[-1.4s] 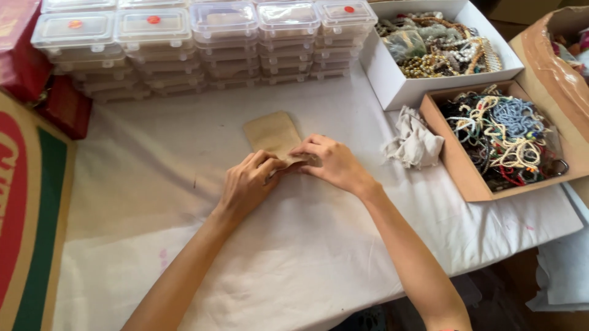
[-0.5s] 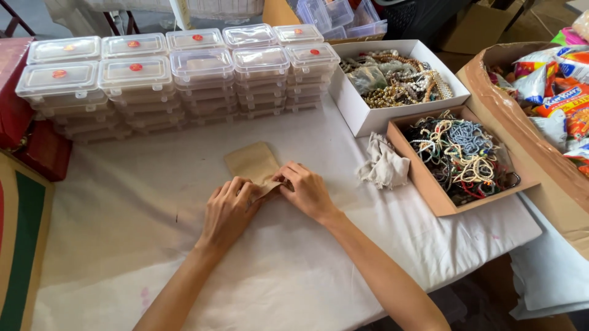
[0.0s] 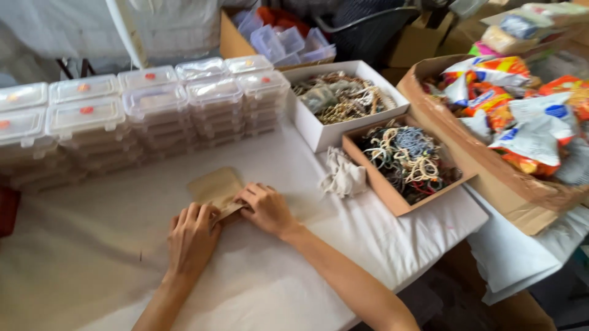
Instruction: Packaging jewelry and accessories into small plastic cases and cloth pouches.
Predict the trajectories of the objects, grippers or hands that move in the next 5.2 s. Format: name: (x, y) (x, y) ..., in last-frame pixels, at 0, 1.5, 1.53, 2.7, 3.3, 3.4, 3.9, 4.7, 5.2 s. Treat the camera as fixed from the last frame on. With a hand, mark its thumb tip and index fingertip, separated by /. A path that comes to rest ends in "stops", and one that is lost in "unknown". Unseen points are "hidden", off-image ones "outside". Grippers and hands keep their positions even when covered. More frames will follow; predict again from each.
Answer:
beige drawstring cloth pouch: (219, 192) (218, 174) (217, 176) (199, 161) (187, 157) (189, 157) (193, 159) (208, 168) (198, 166)
left hand: (220, 221)/(216, 210) (228, 194)/(226, 183) (227, 194)/(227, 185) (203, 175)/(205, 168) (203, 179)/(201, 166) (198, 174)/(200, 166) (193, 171)/(199, 164) (207, 187)/(202, 161) (196, 175)/(194, 164)
right hand: (243, 208)/(238, 197) (223, 169)/(216, 149) (223, 168)/(216, 148) (217, 167)/(213, 158) (219, 154)/(213, 152) (217, 151)/(209, 150) (210, 162)/(218, 160) (225, 158)/(220, 150) (219, 148)/(211, 147)

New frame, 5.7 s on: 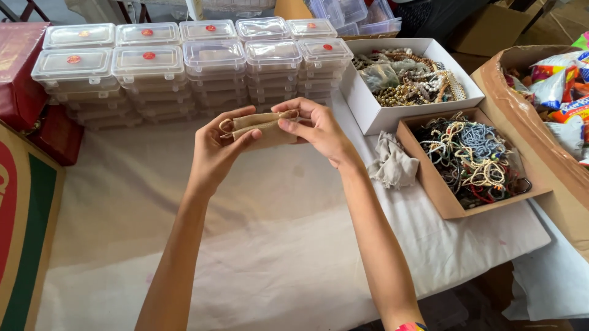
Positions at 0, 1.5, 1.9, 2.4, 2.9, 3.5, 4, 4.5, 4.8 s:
beige drawstring cloth pouch: (261, 131) (270, 125) (277, 130) (275, 144) (277, 165) (280, 166) stops
left hand: (258, 131)/(253, 110) (270, 137)/(234, 91) (286, 143)/(261, 110) (275, 149)/(267, 139) (262, 161)/(256, 152) (267, 169)/(270, 164) (267, 180)/(267, 162) (264, 171)/(268, 161) (267, 172)/(268, 162)
right hand: (281, 122)/(275, 111) (294, 107)/(280, 120) (289, 115)/(283, 103) (287, 133)/(291, 129) (288, 157)/(293, 156) (300, 162)/(288, 156) (298, 165)/(290, 160) stops

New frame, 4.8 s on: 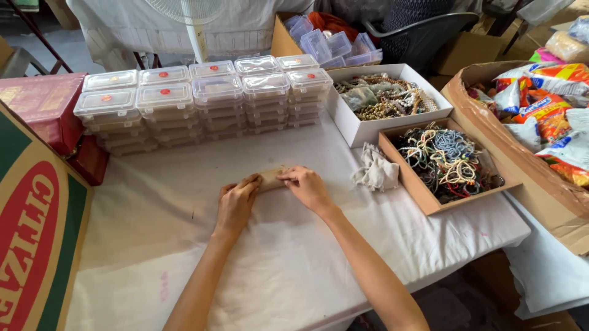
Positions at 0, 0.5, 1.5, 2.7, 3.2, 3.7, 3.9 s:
beige drawstring cloth pouch: (270, 180) (269, 177) (265, 171) (270, 190) (271, 189) (258, 183) (298, 181)
left hand: (258, 187)/(259, 179) (266, 190)/(258, 163) (260, 185)/(258, 173) (212, 281)/(220, 289) unknown
right hand: (286, 181)/(279, 175) (283, 184)/(278, 174) (284, 166)/(280, 164) (277, 179)/(279, 168) (278, 181)/(281, 169) (276, 170)/(278, 159) (414, 149)/(405, 153)

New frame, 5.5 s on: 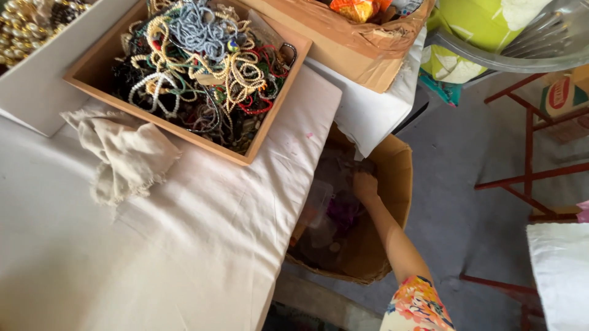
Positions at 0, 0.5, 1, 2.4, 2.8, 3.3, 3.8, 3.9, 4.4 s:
right hand: (346, 178)/(354, 169) (367, 168)/(366, 156) (368, 164)/(369, 159) outside outside outside outside outside outside

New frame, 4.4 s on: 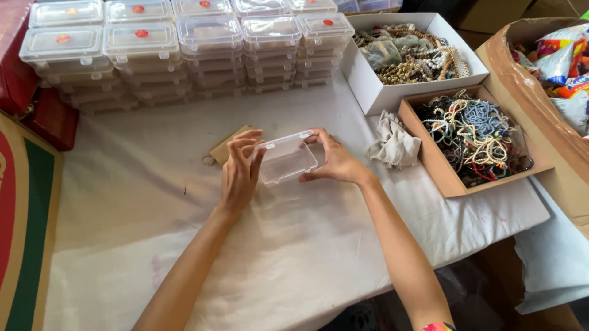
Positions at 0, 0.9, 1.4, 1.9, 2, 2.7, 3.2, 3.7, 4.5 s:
clear plastic case with red sticker: (286, 159) (293, 148) (294, 151) (293, 147) (292, 147) (286, 146) stops
crumpled grey-white rag: (394, 143) (394, 143) (353, 134) (353, 149) (349, 148) (296, 154) (286, 166) (279, 161) (292, 163)
left hand: (264, 149)/(254, 144) (291, 179)/(273, 146) (292, 182)/(272, 147) (292, 180)/(272, 146) (292, 180)/(272, 145) (290, 182)/(264, 137) (288, 184)/(266, 138) stops
right hand: (301, 183)/(310, 131) (353, 126)/(365, 113) (352, 132)/(347, 126) (344, 157)/(342, 138) (343, 145)/(345, 138) (285, 163)/(297, 152) (297, 170)/(284, 172) (288, 170)/(284, 158) (301, 159)/(291, 152)

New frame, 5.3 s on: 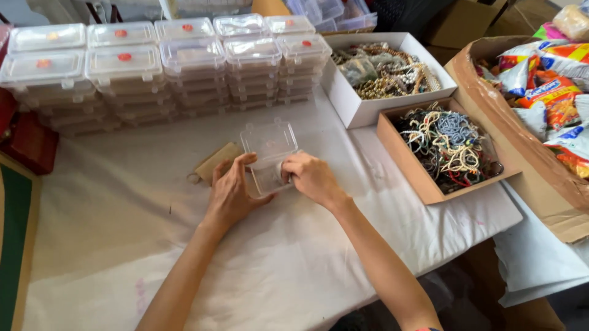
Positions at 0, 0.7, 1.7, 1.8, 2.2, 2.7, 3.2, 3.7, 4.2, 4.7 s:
crumpled grey-white rag: (284, 172) (284, 172) (285, 175) (278, 176) (268, 179) (284, 175) (283, 175) (274, 178) stops
right hand: (295, 173)/(288, 177) (291, 169)/(284, 168) (267, 183)/(285, 178) (264, 199)/(275, 177) (265, 185)/(267, 174) (284, 175)/(283, 173) (282, 173)/(280, 168) (272, 182)/(271, 172) (281, 179)/(278, 185) (270, 189)/(270, 178)

